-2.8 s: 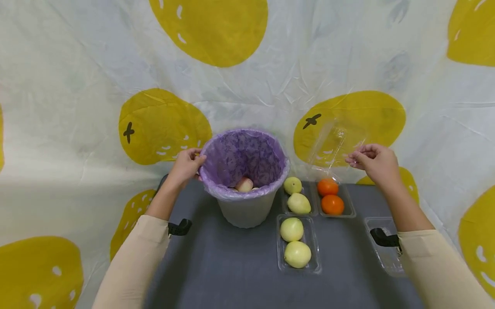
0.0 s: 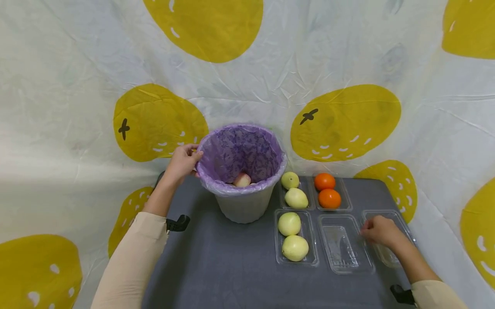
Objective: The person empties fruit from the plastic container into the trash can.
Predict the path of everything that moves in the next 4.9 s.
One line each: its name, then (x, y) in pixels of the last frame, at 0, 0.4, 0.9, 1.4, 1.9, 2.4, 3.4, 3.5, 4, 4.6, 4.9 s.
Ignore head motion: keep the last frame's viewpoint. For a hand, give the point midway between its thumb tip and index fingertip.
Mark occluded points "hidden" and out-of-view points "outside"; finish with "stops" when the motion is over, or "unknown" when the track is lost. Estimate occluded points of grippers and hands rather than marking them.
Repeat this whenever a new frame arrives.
clear plastic container: (296, 238) (296, 238) (296, 238) (296, 238) (296, 238) (296, 238) (299, 238) (300, 238) (302, 240) (303, 227) (306, 218)
round pale yellow pear: (289, 224) (289, 224) (289, 224) (289, 224) (289, 224) (289, 224) (292, 225) (293, 225) (294, 227) (296, 214) (300, 205)
oval pale yellow pear: (295, 248) (295, 248) (295, 248) (295, 248) (295, 248) (295, 248) (296, 249) (298, 249) (300, 251) (301, 238) (303, 230)
right hand: (370, 234) (355, 224) (331, 223) (320, 230) (317, 237) (314, 239) (318, 235) (319, 235) (320, 235) (323, 224) (326, 216)

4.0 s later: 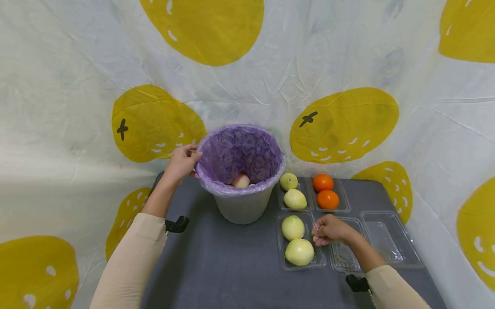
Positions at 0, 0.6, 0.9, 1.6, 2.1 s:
clear plastic container: (301, 240) (302, 228) (305, 219) (310, 194) (317, 168)
round pale yellow pear: (293, 227) (295, 215) (299, 206) (306, 181) (315, 154)
oval pale yellow pear: (299, 252) (301, 239) (302, 230) (307, 205) (314, 179)
right hand: (319, 236) (322, 224) (325, 217) (333, 192) (340, 169)

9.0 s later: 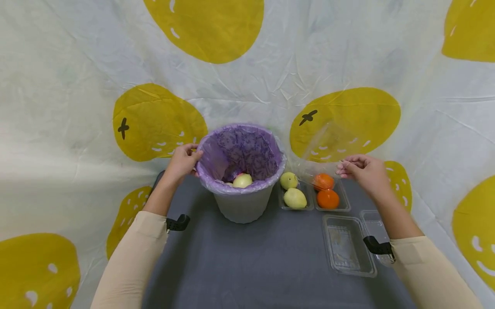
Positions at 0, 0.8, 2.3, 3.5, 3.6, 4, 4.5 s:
clear plastic container: (321, 157) (307, 206) (299, 245) stops
right hand: (348, 163) (331, 205) (319, 244) (336, 201) (340, 194) (347, 185) (351, 183)

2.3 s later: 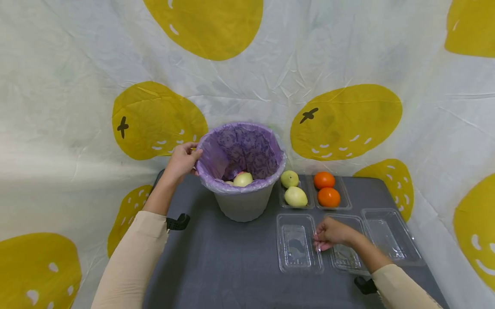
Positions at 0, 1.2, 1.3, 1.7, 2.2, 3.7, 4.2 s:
right hand: (320, 243) (337, 200) (341, 193) (349, 184) (353, 181) (352, 190) (355, 189)

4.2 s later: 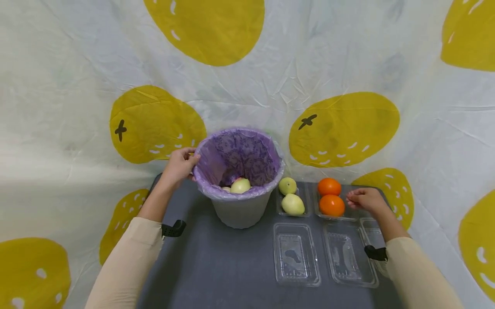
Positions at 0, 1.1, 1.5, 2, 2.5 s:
clear plastic container: (335, 201) (329, 183) (326, 169) (319, 153) (302, 140)
orange: (329, 187) (322, 168) (317, 154) (312, 138) (295, 126)
orange: (332, 205) (324, 188) (320, 174) (315, 158) (299, 147)
right hand: (353, 196) (349, 179) (346, 164) (339, 148) (326, 135)

